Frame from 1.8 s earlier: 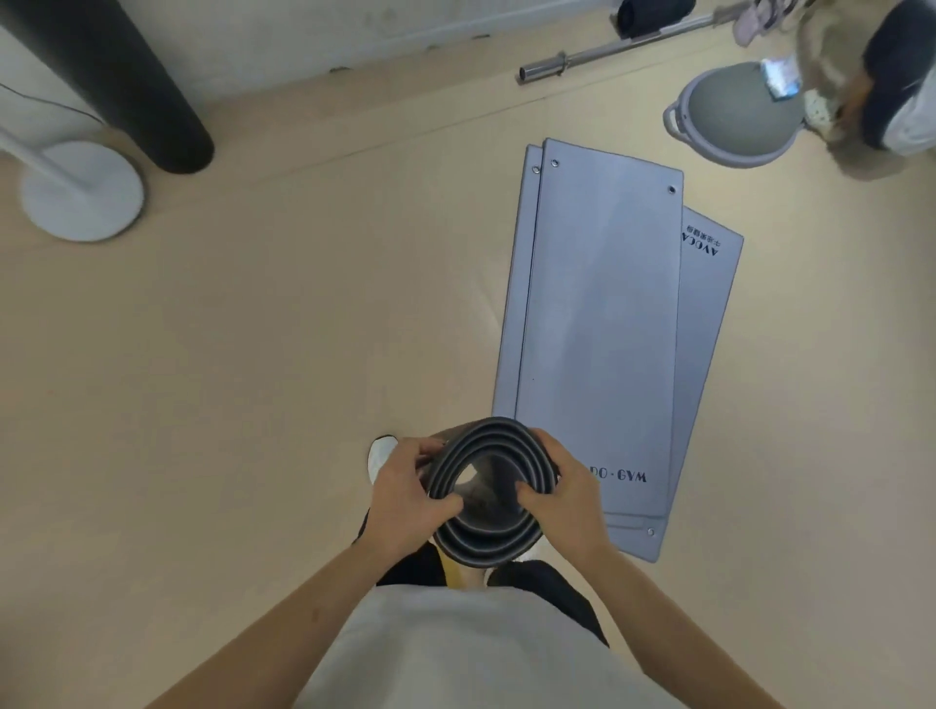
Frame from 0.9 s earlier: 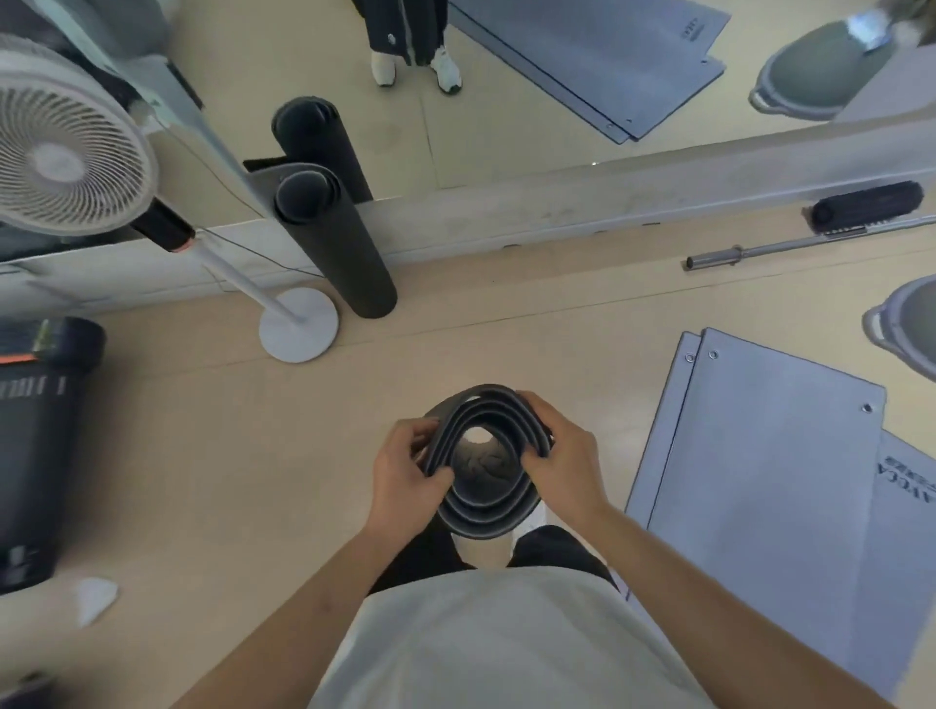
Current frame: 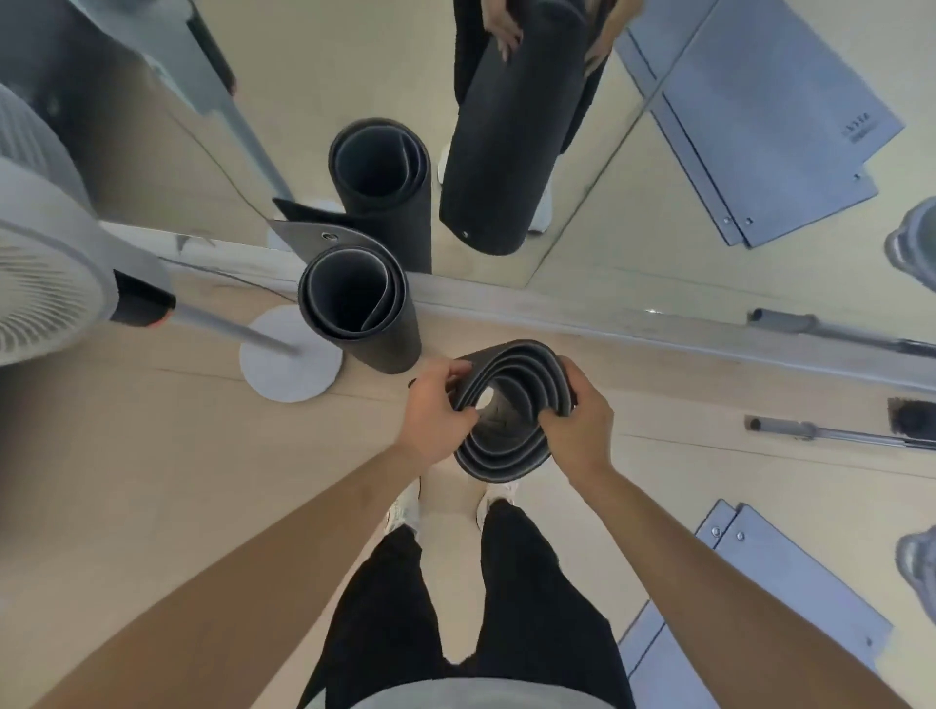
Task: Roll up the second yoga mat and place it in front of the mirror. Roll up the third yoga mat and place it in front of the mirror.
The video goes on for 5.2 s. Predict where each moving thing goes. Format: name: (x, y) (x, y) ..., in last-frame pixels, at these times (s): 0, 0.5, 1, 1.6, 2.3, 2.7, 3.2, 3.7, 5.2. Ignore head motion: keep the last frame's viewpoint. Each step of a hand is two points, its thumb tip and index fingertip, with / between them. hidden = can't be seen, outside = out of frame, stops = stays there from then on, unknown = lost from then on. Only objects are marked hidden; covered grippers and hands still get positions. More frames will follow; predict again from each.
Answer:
grey and black yoga mat: (509, 408) (471, 336) (462, 323) (454, 321) (461, 302) stops
left hand: (469, 413)/(470, 374) (457, 300)/(465, 270) (468, 325)/(445, 321) (443, 339)/(445, 314) (518, 509)/(525, 502) outside outside outside outside
right hand: (552, 417)/(542, 365) (508, 313)/(520, 290) (497, 308)/(512, 298) (498, 334)/(511, 325) (596, 553)/(598, 534) outside outside outside outside

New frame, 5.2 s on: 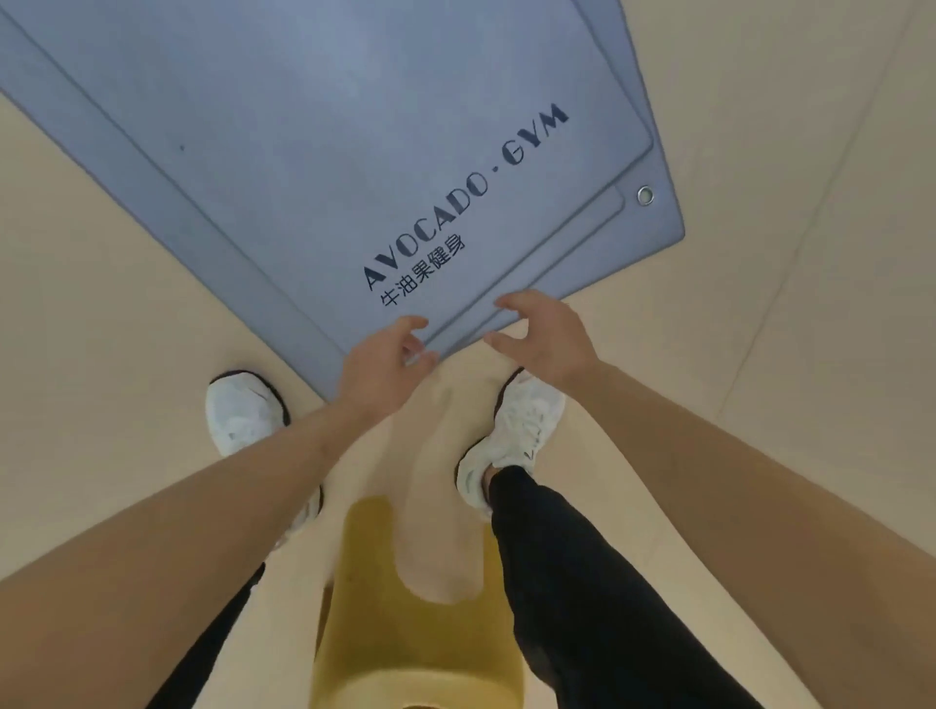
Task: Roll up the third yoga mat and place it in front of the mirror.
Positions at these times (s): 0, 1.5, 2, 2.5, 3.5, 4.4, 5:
grey and black yoga mat: (336, 102) (112, 184) (93, 365) (134, 409) (277, 354) (310, 371) (310, 357)
left hand: (436, 350)/(427, 322) (207, 515)/(152, 477) (84, 645)/(78, 659) (165, 622)/(111, 678) (299, 506)/(253, 428) (301, 464)/(284, 400) (327, 439)/(292, 379)
right hand: (485, 337)/(495, 305) (263, 450)/(305, 404) (216, 612)/(277, 552) (308, 559)/(378, 565) (314, 442)/(328, 385) (346, 435)/(382, 393) (328, 387)/(359, 347)

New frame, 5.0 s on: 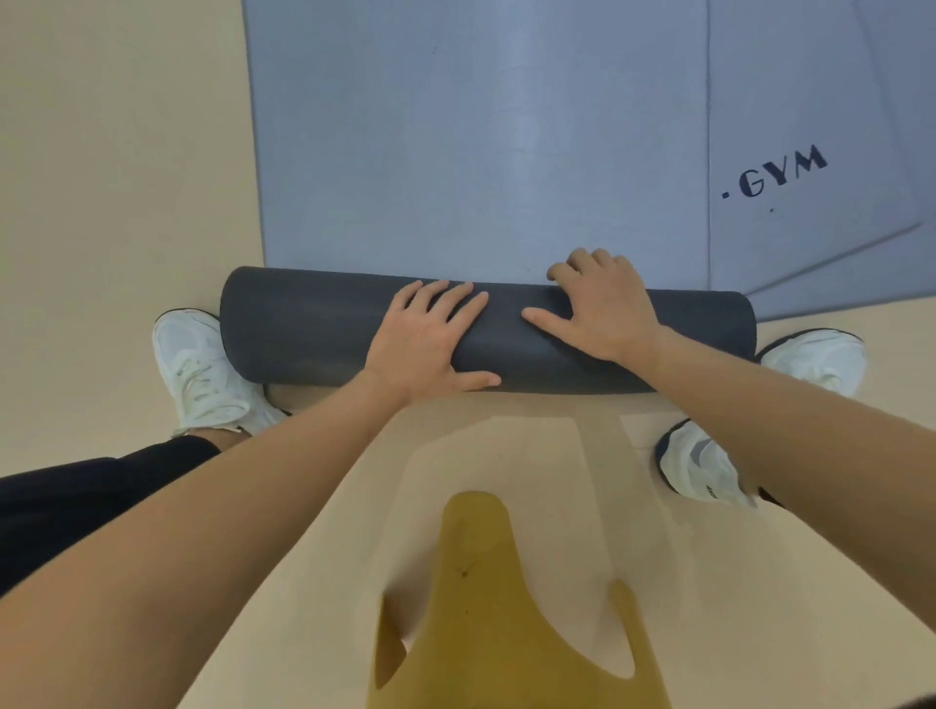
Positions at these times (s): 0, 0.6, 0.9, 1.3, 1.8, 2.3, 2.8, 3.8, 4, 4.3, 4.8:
grey and black yoga mat: (490, 285) (492, 260) (493, 251) (494, 229) (492, 200) (503, 290) (504, 242) (509, 159) (512, 150) (507, 167) (497, 306)
left hand: (498, 374)/(476, 293) (493, 280)/(462, 267) (488, 283)/(465, 234) (471, 314)/(465, 224) (476, 265)/(471, 213) (494, 341)/(480, 284) (511, 345)/(478, 253) (511, 275)/(496, 160) (512, 253)/(500, 159) (507, 261)/(496, 184) (499, 360)/(493, 312)
right hand: (526, 307)/(562, 284) (523, 298)/(552, 244) (522, 265)/(544, 227) (527, 262)/(546, 215) (541, 267)/(588, 205) (567, 333)/(593, 291) (564, 252)/(595, 214) (570, 232)/(580, 149) (578, 239)/(601, 137) (587, 260)/(591, 161) (592, 343)/(576, 292)

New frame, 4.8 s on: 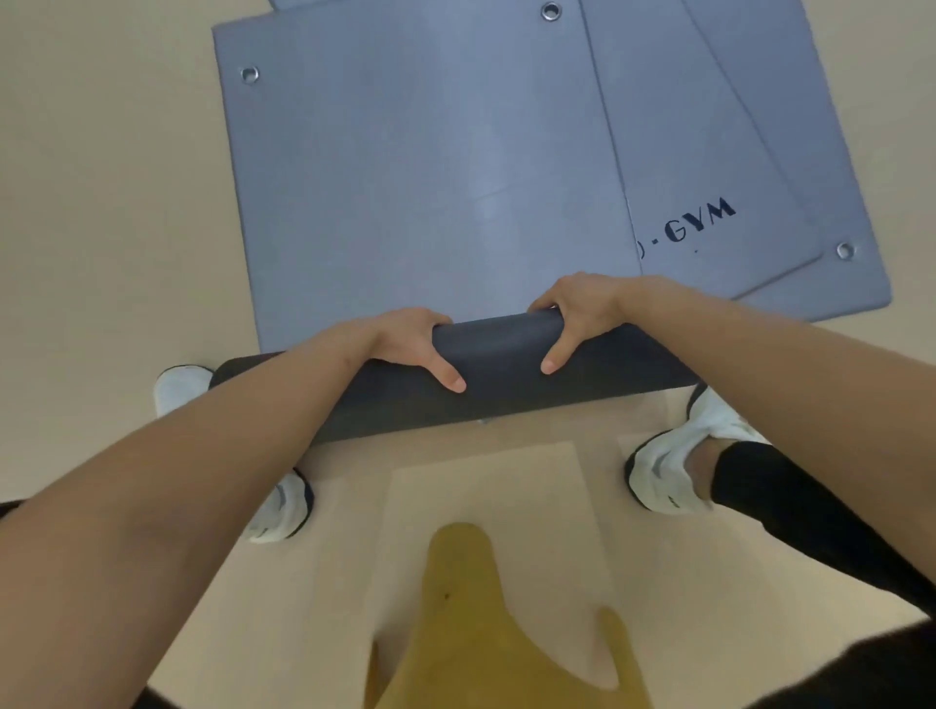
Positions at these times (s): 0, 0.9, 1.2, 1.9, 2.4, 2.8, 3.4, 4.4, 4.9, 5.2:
grey and black yoga mat: (461, 344) (444, 308) (445, 290) (450, 231) (447, 225) (467, 350) (465, 343) (458, 270) (457, 235) (463, 267)
left hand: (464, 389)/(459, 350) (475, 332)/(452, 269) (470, 302)/(451, 259) (446, 302)/(420, 206) (442, 265)/(422, 200) (462, 383)/(454, 330) (473, 407)/(447, 323) (441, 307)/(412, 239) (440, 284)/(418, 192) (443, 306)/(428, 228)
right hand: (544, 369)/(531, 328) (519, 361)/(520, 292) (516, 354)/(515, 276) (502, 279)/(519, 200) (496, 250)/(507, 186) (525, 365)/(525, 316) (520, 330)/(526, 286) (488, 302)/(497, 220) (495, 260)/(498, 180) (499, 282)/(508, 227)

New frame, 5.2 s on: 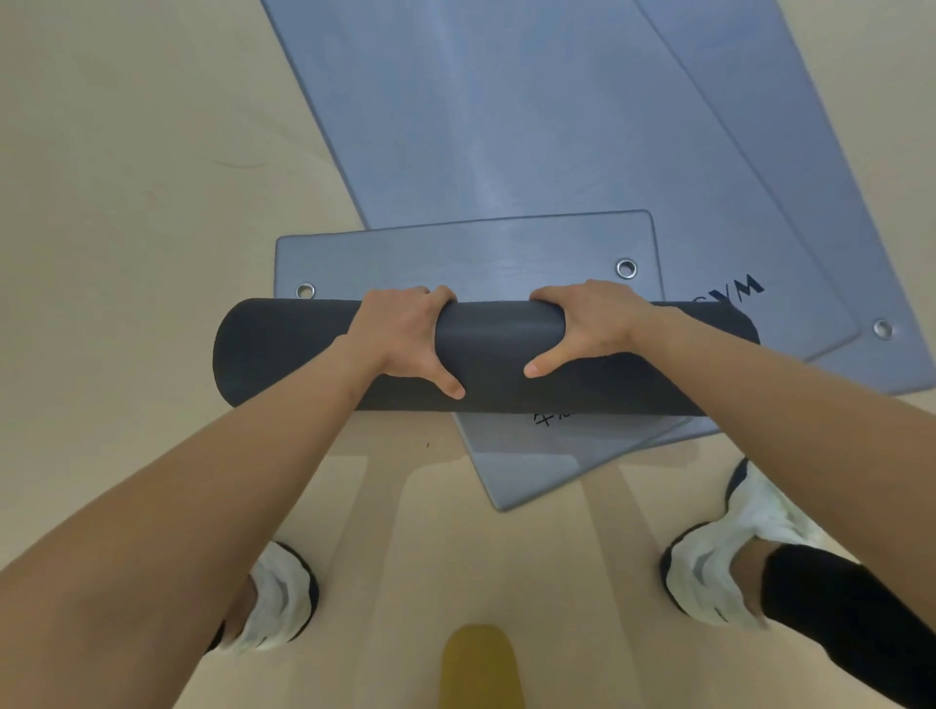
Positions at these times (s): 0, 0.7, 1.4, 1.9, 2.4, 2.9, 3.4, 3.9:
grey and black yoga mat: (487, 351) (501, 408) (496, 347) (496, 310) (483, 272) (486, 286) (462, 359) (354, 456)
left hand: (467, 394)/(450, 309) (495, 390)/(462, 334) (479, 407)/(448, 313) (478, 324)/(451, 243) (539, 302)/(504, 209) (557, 320)/(535, 251) (624, 456)/(588, 368) (521, 590)/(422, 394)
right hand: (526, 371)/(533, 308) (544, 412)/(562, 354) (522, 358)/(530, 287) (558, 348)/(586, 264) (667, 261)/(727, 208) (679, 259)/(726, 214) (693, 369)/(731, 293) (572, 511)/(613, 294)

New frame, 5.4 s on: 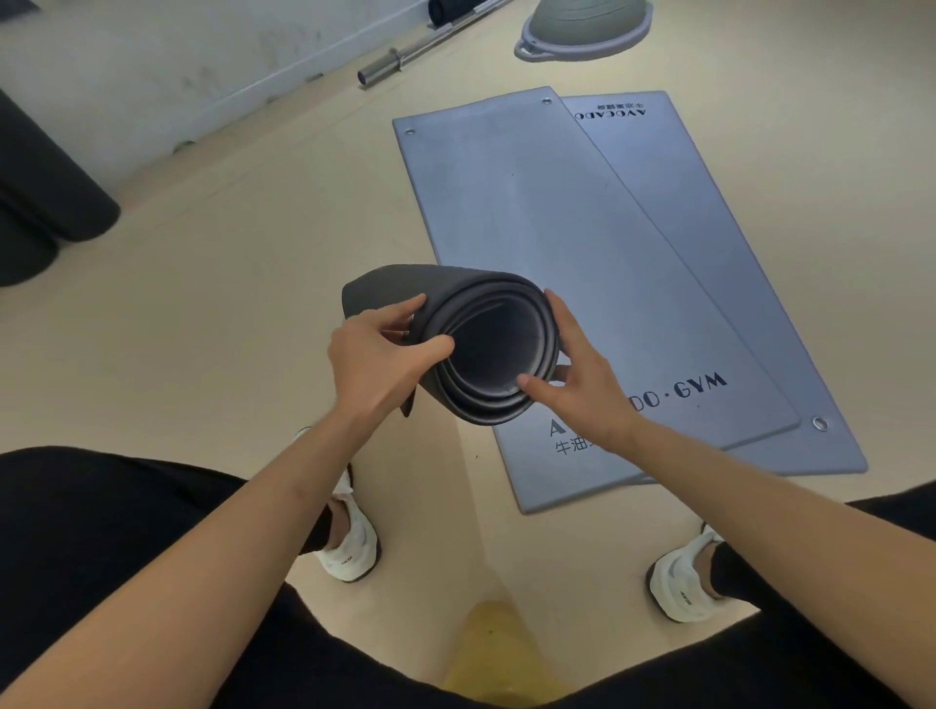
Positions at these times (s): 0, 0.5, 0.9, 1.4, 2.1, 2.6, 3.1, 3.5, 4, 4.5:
grey and black yoga mat: (461, 336) (460, 253) (417, 141) (418, 65) outside outside outside outside outside outside
left hand: (448, 338)/(423, 294) (397, 256)/(396, 209) (364, 104)/(366, 74) (375, 78)/(362, 12) outside outside outside outside outside outside
right hand: (519, 377)/(548, 290) (512, 281)/(543, 203) (457, 98)/(483, 62) (449, 90)/(467, 40) outside outside outside outside outside outside

